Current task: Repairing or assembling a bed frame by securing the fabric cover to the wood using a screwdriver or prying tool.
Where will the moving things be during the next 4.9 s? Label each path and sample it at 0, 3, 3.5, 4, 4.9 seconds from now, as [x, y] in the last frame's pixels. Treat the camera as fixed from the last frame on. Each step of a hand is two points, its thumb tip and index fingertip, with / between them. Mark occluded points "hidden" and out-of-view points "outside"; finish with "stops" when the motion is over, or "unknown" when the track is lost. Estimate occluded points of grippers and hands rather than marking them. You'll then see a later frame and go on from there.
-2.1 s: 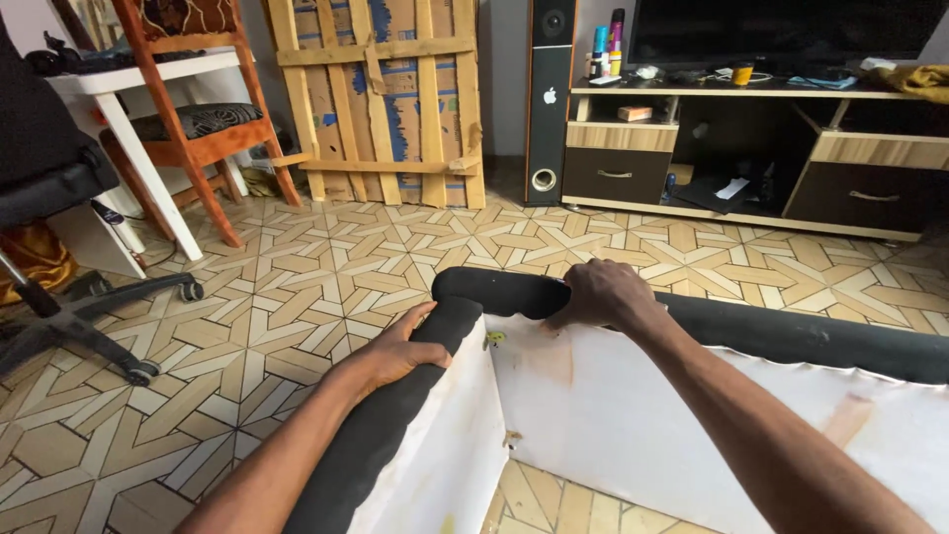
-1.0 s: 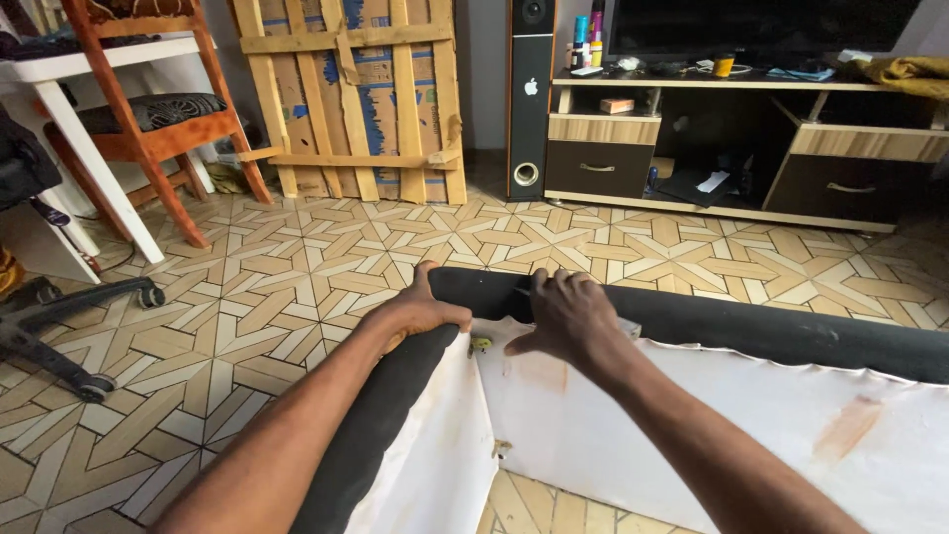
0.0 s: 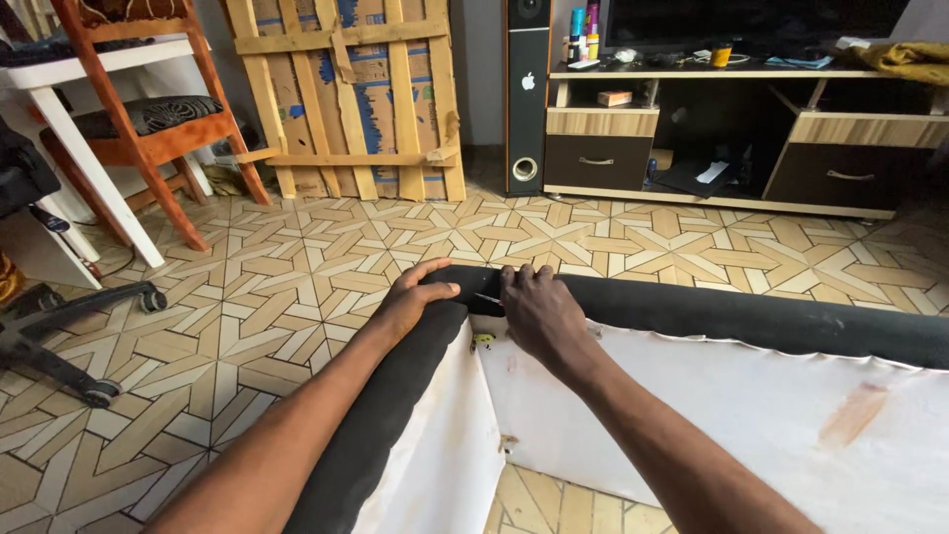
screwdriver with red handle: [526, 310] outside [558, 514] [533, 481] [530, 360]
black-padded white bed panel with metal brackets: [412, 430] [417, 449] [432, 432] [423, 427] [433, 418]
long black-padded white bed panel with brown stains: [704, 398] [726, 399] stops
left hand: [452, 285]/[455, 262] [474, 304]/[468, 264] [480, 304]/[478, 262] [469, 300]/[453, 256] [477, 298]/[446, 253]
right hand: [511, 332]/[515, 267] outside/[573, 524] unknown

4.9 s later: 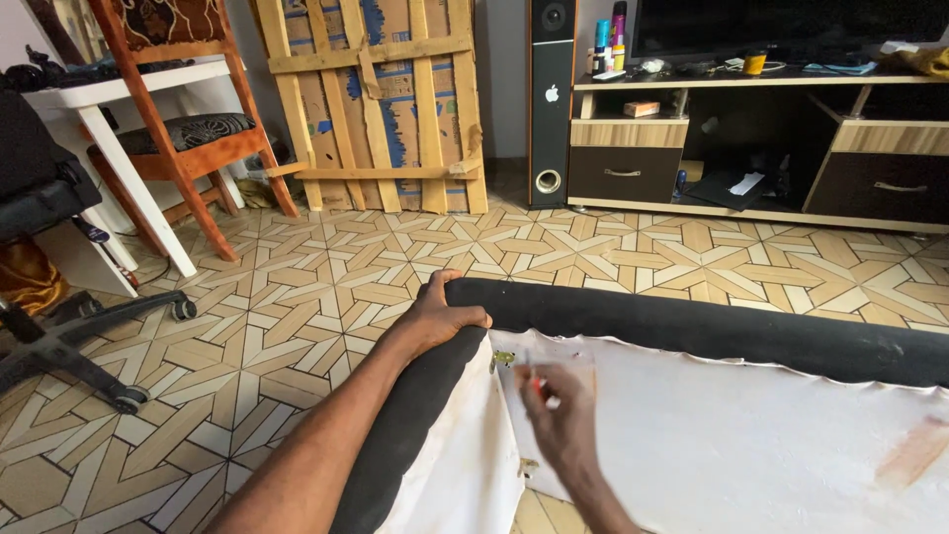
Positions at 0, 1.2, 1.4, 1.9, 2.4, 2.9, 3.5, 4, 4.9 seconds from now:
screwdriver with red handle: [538, 387] [567, 273] [568, 270] [597, 298] outside [618, 305] [597, 277] [595, 278] [586, 287]
long black-padded white bed panel with brown stains: [719, 418] [738, 425] [734, 420] stops
left hand: [484, 322]/[456, 275] [484, 322]/[461, 279] [483, 321]/[460, 279] [483, 321]/[461, 278] [482, 316]/[458, 274] [478, 319]/[457, 277] [455, 316]/[440, 293] [456, 317]/[439, 313] [480, 319]/[440, 302]
right hand: [523, 385]/[520, 374] [564, 283]/[573, 284] [566, 283]/[574, 282] [586, 299]/[580, 306] outside [578, 298]/[589, 309] [585, 274]/[607, 283] [582, 275]/[605, 287] [578, 282]/[600, 293]

